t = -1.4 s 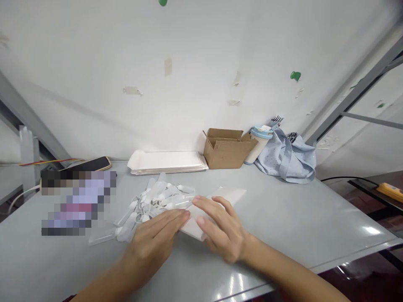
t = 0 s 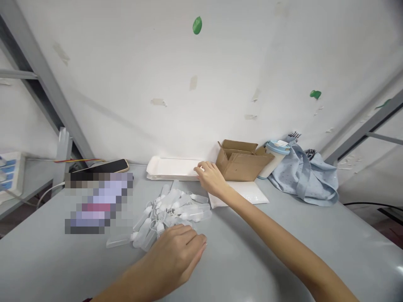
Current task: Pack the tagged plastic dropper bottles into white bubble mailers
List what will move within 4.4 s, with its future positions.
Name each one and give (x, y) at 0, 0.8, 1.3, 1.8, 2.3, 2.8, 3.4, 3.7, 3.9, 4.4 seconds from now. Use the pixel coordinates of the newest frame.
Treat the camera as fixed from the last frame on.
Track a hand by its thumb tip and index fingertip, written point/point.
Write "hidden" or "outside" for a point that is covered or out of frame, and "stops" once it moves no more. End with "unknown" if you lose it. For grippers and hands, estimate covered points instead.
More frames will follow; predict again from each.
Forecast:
white bubble mailer: (176, 166) (183, 182) (218, 226) (212, 220) (220, 210) (224, 212) (235, 193) (232, 192) (228, 202) (227, 217)
tagged plastic dropper bottle: hidden hidden hidden hidden hidden hidden hidden (191, 214) (190, 204) (196, 210)
left hand: (200, 243)/(204, 250) (151, 175)/(161, 177) (196, 223)/(190, 234) (187, 206)/(180, 224) (171, 200)/(166, 187) (181, 201)/(173, 194) (177, 202)/(179, 195) (183, 218)/(183, 217) (179, 208)/(178, 204) (189, 211)/(195, 208)
right hand: (202, 175)/(196, 173) (213, 202)/(204, 201) (204, 247)/(198, 205) (213, 229)/(210, 212) (216, 222)/(214, 205) (212, 221)/(214, 195) (228, 198)/(234, 183) (229, 197)/(236, 182) (220, 207)/(223, 188) (214, 225)/(210, 204)

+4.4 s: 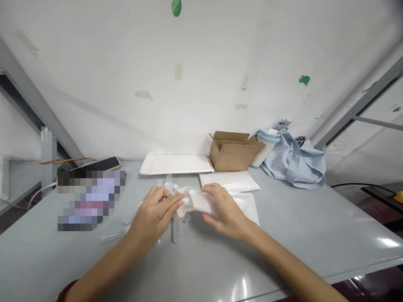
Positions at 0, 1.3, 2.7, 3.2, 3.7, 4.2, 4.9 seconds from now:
white bubble mailer: (219, 206) (221, 199) (220, 218) (214, 215) (215, 215) (227, 193) (255, 181)
left hand: (179, 201)/(186, 199) (163, 198)/(157, 209) (184, 222)/(176, 227) (181, 202)/(181, 212) (184, 206)/(178, 222) (184, 217)/(192, 206) (201, 187)/(198, 191)
right hand: (205, 213)/(199, 194) (208, 209)/(204, 188) (200, 233)/(192, 214) (203, 215)/(191, 198) (204, 219)/(191, 206) (206, 217)/(195, 206) (208, 199)/(213, 181)

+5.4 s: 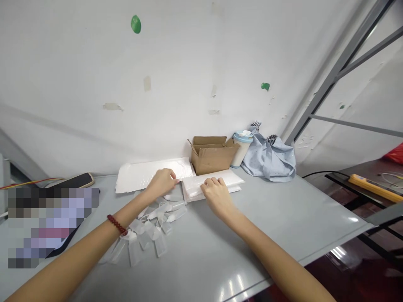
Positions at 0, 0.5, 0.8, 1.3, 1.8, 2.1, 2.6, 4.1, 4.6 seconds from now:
white bubble mailer: (154, 174) (154, 172) (153, 170) (161, 187) (164, 195) (158, 202) (183, 224) (193, 216) (193, 215)
left hand: (181, 180)/(177, 182) (163, 178)/(163, 179) (158, 171)/(157, 177) (165, 195)/(166, 199) (141, 203)/(143, 199) (127, 189)/(131, 186) (149, 229)/(151, 228) (151, 206)/(150, 199) (144, 205)/(147, 199)
right hand: (210, 188)/(205, 192) (207, 196)/(201, 198) (206, 196)/(201, 200) (195, 193)/(194, 178) (200, 193)/(197, 202) (207, 188)/(202, 193) (180, 246)/(167, 208) (180, 225)/(181, 199) (182, 220)/(182, 198)

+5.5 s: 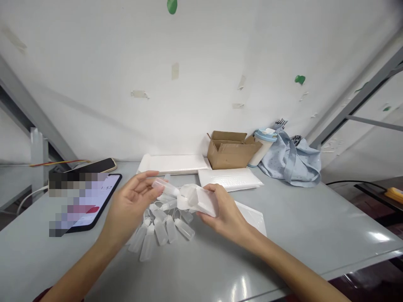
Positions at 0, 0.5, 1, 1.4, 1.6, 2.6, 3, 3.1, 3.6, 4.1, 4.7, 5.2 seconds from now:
white bubble mailer: (222, 211) (221, 214) (226, 212) (225, 211) (224, 212) (225, 219) (226, 217) (228, 218) (226, 221) (222, 215) (223, 220) (226, 222)
left hand: (166, 185)/(159, 174) (179, 201)/(178, 205) (172, 196)/(173, 194) (171, 196)/(170, 191) (171, 196)/(166, 192) (188, 219)/(192, 233) (189, 219)/(194, 211) (192, 225)/(196, 215) (187, 217)/(189, 220) (185, 221)/(191, 218) (188, 225)/(191, 222) (191, 239)/(195, 235)
right hand: (202, 213)/(203, 192) (202, 216)/(201, 197) (205, 210)/(204, 194) (206, 209)/(205, 192) (204, 214)/(202, 196) (201, 220)/(196, 203) (202, 218)/(198, 201) (201, 218)/(198, 202) (198, 222)/(195, 203) (204, 222)/(196, 198) (204, 225)/(194, 202) (202, 229)/(191, 205)

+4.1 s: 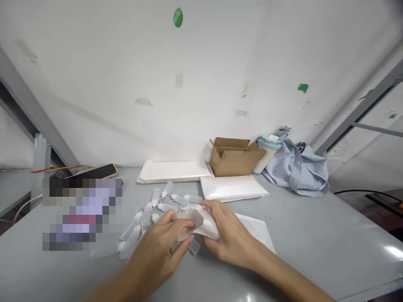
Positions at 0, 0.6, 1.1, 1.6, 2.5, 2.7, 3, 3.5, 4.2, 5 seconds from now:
white bubble mailer: (227, 229) (228, 233) (231, 237) (225, 232) (226, 227) (227, 227) (228, 226) (238, 211) (236, 187) (240, 184)
left hand: (187, 235)/(193, 231) (190, 240)/(193, 236) (193, 255)/(197, 250) (183, 218)/(179, 211) (179, 220)/(186, 222) (183, 230)/(199, 220) (185, 232)/(197, 223) (196, 221)/(194, 232) (211, 179)/(201, 190) (178, 173)/(178, 177)
right hand: (207, 236)/(198, 209) (207, 239)/(197, 214) (205, 243)/(193, 217) (208, 238)/(200, 210) (207, 229)/(195, 212) (212, 229)/(199, 213) (211, 231)/(198, 220) (217, 225)/(210, 215) (219, 199)/(221, 190) (242, 191)/(232, 192)

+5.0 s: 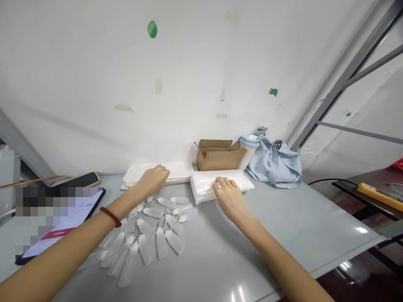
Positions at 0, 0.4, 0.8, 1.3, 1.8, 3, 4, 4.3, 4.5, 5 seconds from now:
white bubble mailer: (157, 172) (151, 164) (163, 207) (181, 232) (180, 214) (205, 219) (204, 227) stops
tagged plastic dropper bottle: hidden hidden hidden hidden hidden hidden (153, 213) (166, 213) hidden hidden
left hand: (164, 176)/(165, 180) (155, 165)/(156, 169) (167, 225)/(173, 224) (175, 261)/(186, 255) (148, 203)/(148, 192) (154, 207)/(157, 205) (162, 206)/(155, 215) (166, 214)/(172, 216) (158, 208)/(166, 212) (159, 204)/(164, 205)
right hand: (225, 188)/(217, 190) (225, 190)/(216, 189) (192, 225)/(184, 194) (184, 262)/(182, 199) (193, 245)/(181, 203) (199, 226)/(184, 210) (194, 236)/(180, 219) (195, 236)/(179, 220) (195, 233)/(181, 218) (196, 232)/(182, 218)

